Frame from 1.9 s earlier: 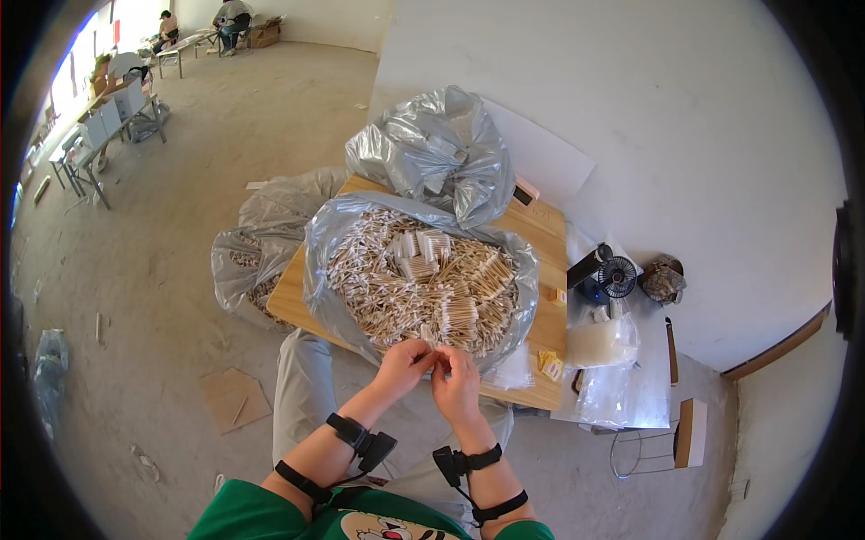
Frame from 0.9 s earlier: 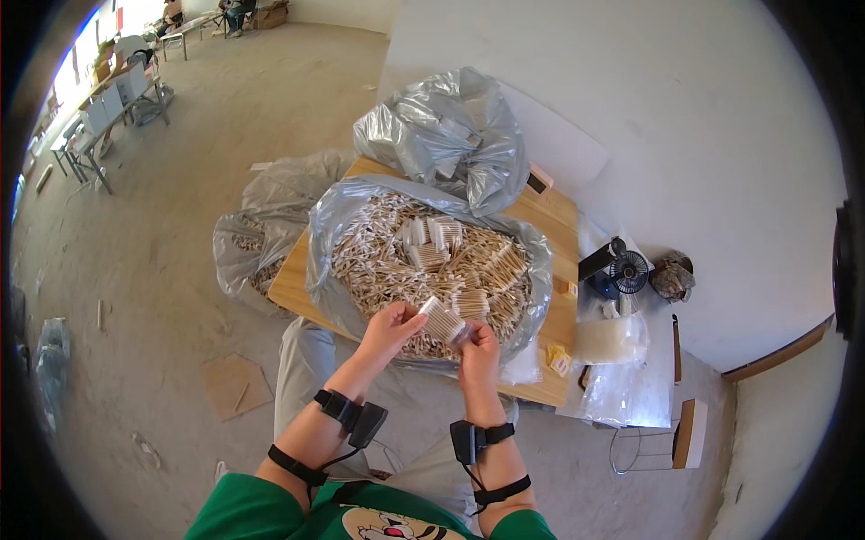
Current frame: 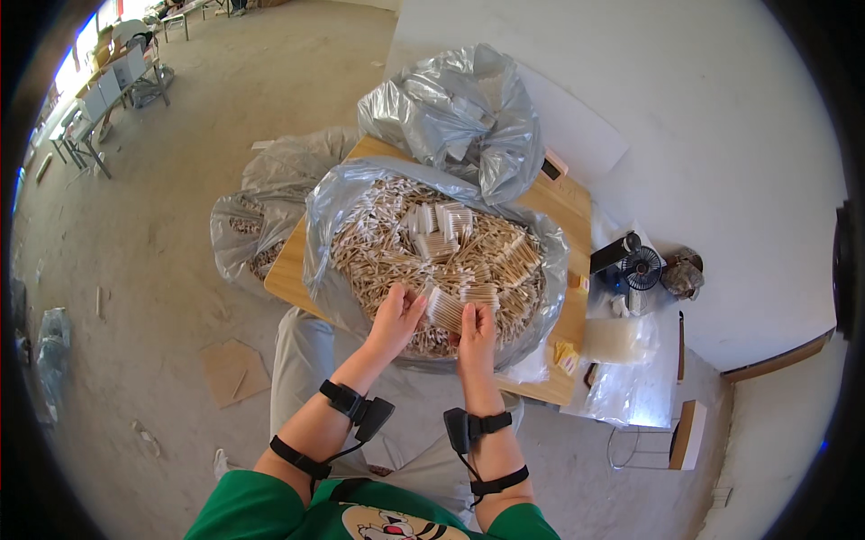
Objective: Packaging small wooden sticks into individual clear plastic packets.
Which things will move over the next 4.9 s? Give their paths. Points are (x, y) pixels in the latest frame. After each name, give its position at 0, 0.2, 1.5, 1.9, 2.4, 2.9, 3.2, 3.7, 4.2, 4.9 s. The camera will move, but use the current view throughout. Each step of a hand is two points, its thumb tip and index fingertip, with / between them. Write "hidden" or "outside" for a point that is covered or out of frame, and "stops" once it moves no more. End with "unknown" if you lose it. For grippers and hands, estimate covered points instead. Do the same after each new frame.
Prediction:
small clear plastic packet: (443, 309) (436, 317) (417, 299) (399, 289) (406, 299) (423, 312) (435, 316) (444, 313) (422, 308) (437, 319)
bundle of wooden cotton swabs: (445, 309) (437, 317) (450, 300) (461, 284) stops
yellow and white paper label: hidden hidden (423, 299) (404, 289) (411, 302) (424, 318) (434, 321) (462, 322) (571, 364) (560, 357)
left hand: (422, 297)/(414, 303) (422, 298)/(414, 308) (394, 279)/(387, 295) (376, 270)/(371, 284) (388, 280)/(385, 277) (406, 290)/(399, 288) (442, 307)/(440, 302) (431, 294)/(428, 290) (401, 289)/(397, 296) (415, 296)/(411, 305)
right hand: (468, 304)/(461, 310) (463, 307)/(458, 313) (473, 283)/(471, 293) (487, 273)/(492, 270) (435, 299)/(428, 297) (450, 314)/(440, 315) (453, 318)/(436, 319) (463, 326)/(458, 323) (575, 373)/(573, 362) (568, 356)/(568, 358)

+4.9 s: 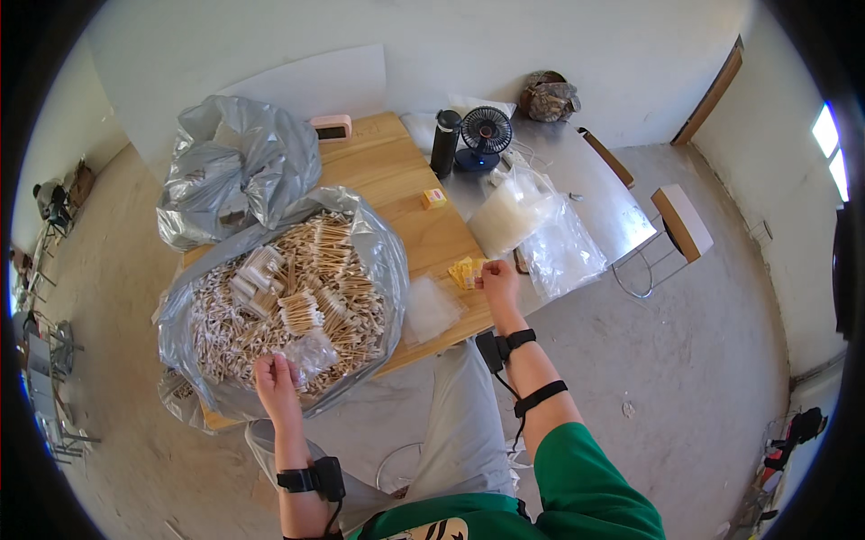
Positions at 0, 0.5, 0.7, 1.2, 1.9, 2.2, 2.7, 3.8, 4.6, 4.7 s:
small clear plastic packet: (311, 355) (326, 364) (358, 369) (338, 374) (341, 374) (338, 374) (352, 372) (428, 310) hidden hidden
left hand: (278, 355)/(282, 363) (295, 359)/(297, 363) (331, 360)/(328, 362) (336, 380)/(329, 382) (324, 373)/(327, 376) (318, 370)/(322, 376) (333, 371)/(335, 383) (280, 351)/(285, 357) (276, 314)/(273, 281) (277, 314)/(270, 281)
right hand: (483, 267)/(485, 268) (473, 274)/(471, 269) (399, 317)/(399, 311) (350, 365)/(350, 366) (353, 362)/(354, 366) unknown

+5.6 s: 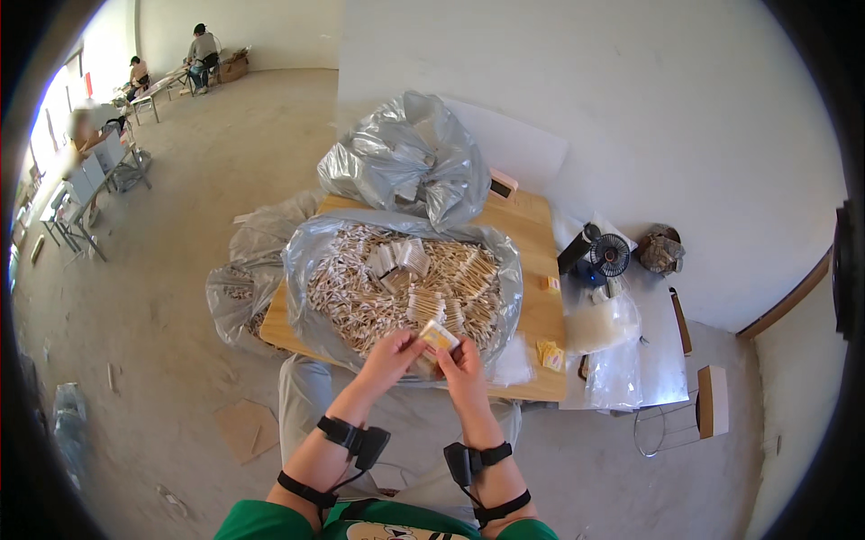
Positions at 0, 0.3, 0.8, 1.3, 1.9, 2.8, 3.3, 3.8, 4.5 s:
small clear plastic packet: (438, 339) (439, 352) (420, 365) (419, 361) (430, 349) (413, 346) (415, 339) (407, 336) (402, 336)
bundle of wooden cotton swabs: (438, 337) (439, 350) (427, 354) (415, 357) (430, 348) (414, 352) (416, 347) (409, 345) (406, 346)
left hand: (421, 341)/(421, 345) (420, 366)/(420, 374) (417, 355)/(417, 362) (418, 366)/(410, 369) (405, 348)/(394, 343) (403, 335)/(402, 336) (406, 328)/(403, 331) (392, 315)/(398, 319) (385, 317)/(388, 317)
right hand: (446, 351)/(450, 341) (450, 354)/(454, 347) (421, 366)/(424, 358) (434, 368)/(434, 357) (449, 361)/(449, 352) (430, 331)/(430, 332) (429, 317)/(430, 319) (426, 317)/(424, 318) (421, 325)/(420, 326)

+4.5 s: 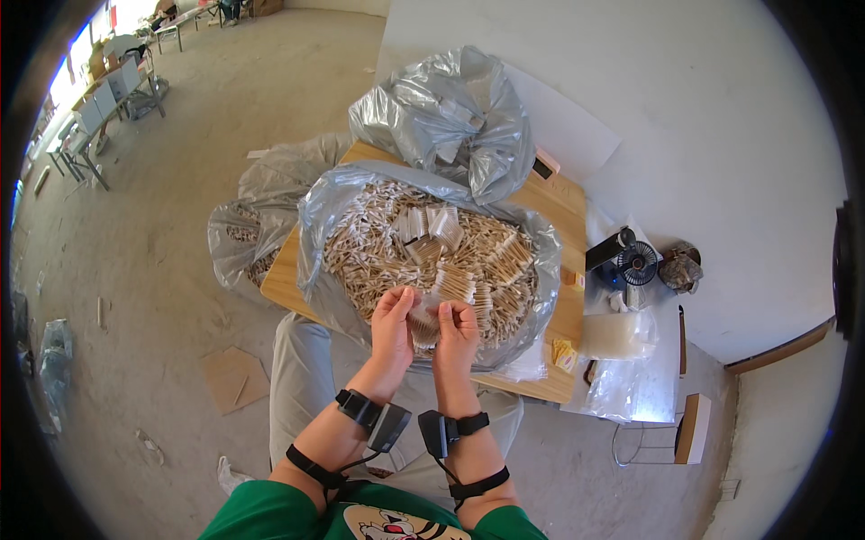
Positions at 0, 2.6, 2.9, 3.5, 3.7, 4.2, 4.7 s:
small clear plastic packet: (424, 316) (380, 285) (377, 293) (394, 299) (423, 319) (491, 376) (519, 351)
bundle of wooden cotton swabs: (424, 325) (455, 283) stops
yellow and white paper label: hidden (402, 338) (414, 315) (565, 362) (557, 353) (569, 358) (569, 358)
left hand: (407, 290)/(411, 290) (351, 270)/(352, 273) (348, 279)/(349, 281) (369, 282)/(369, 287) (399, 296)/(399, 301) (479, 359)/(480, 359) (468, 393)/(470, 392)
right hand: (446, 305)/(443, 305) (419, 338)/(412, 324) (420, 324)/(419, 318) (570, 365)/(574, 362) (565, 360)/(569, 356) (504, 386)/(512, 371) (521, 359)/(524, 357)

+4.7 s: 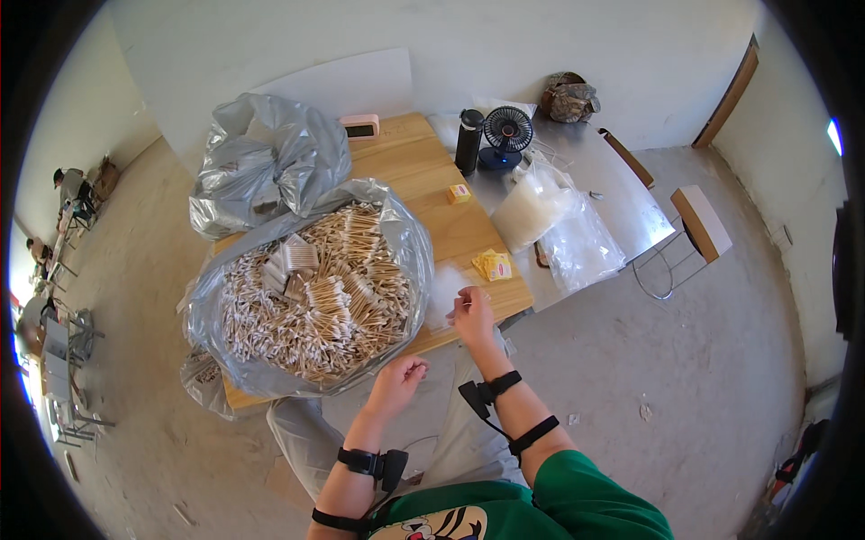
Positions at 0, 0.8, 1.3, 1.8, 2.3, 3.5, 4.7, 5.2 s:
stack of empty clear packets: (449, 294) (451, 294) (451, 289) (446, 286) (455, 292) (460, 302) (482, 303) (516, 315)
left hand: (421, 369)/(424, 365) (432, 368)/(430, 354) (450, 330)/(442, 306) (448, 335)/(441, 309) (456, 314)/(431, 271) (448, 317)/(440, 291) (470, 306)/(461, 300) (501, 315)/(494, 308)
right hand: (457, 301)/(460, 296) (460, 276)/(466, 255) (446, 289)/(473, 282) (444, 301)/(462, 290) (476, 298)/(473, 289) (467, 314)/(481, 289) (493, 321)/(498, 305) (519, 329)/(525, 312)

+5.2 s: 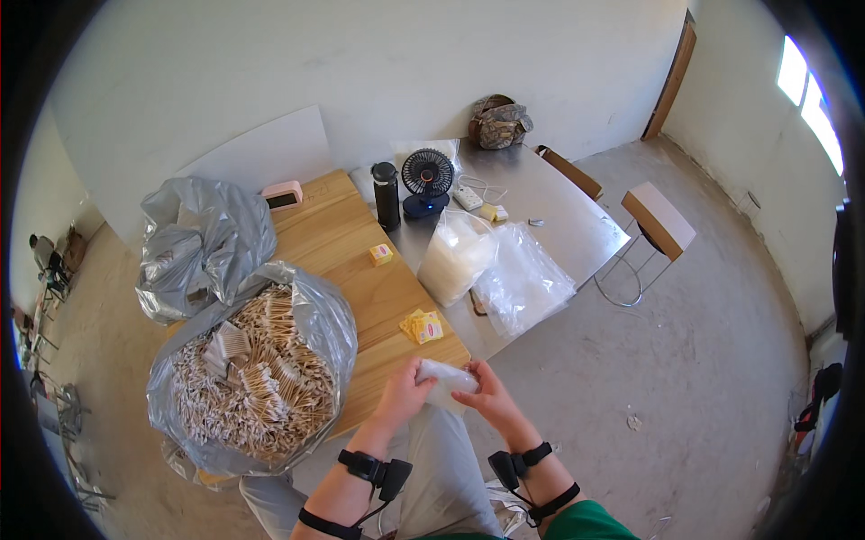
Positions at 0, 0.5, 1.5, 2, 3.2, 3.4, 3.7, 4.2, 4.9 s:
stack of empty clear packets: (445, 379) (452, 376) (465, 225) (457, 233) (462, 237) (462, 237) hidden hidden hidden
left hand: (433, 379)/(426, 372) (440, 373)/(431, 364) (463, 273)/(458, 248) (458, 275)/(449, 248) (453, 277)/(457, 249) (462, 279)/(465, 248) (431, 322)/(424, 294) (244, 379)/(240, 371) (255, 369)/(242, 365)
right hand: (453, 391)/(460, 371) (459, 391)/(470, 375) (486, 225)/(494, 203) (468, 221)/(463, 218) (483, 224)/(484, 221) (514, 231)/(515, 228) (503, 276)/(502, 274) (387, 379)/(386, 377) (353, 420)/(350, 417)

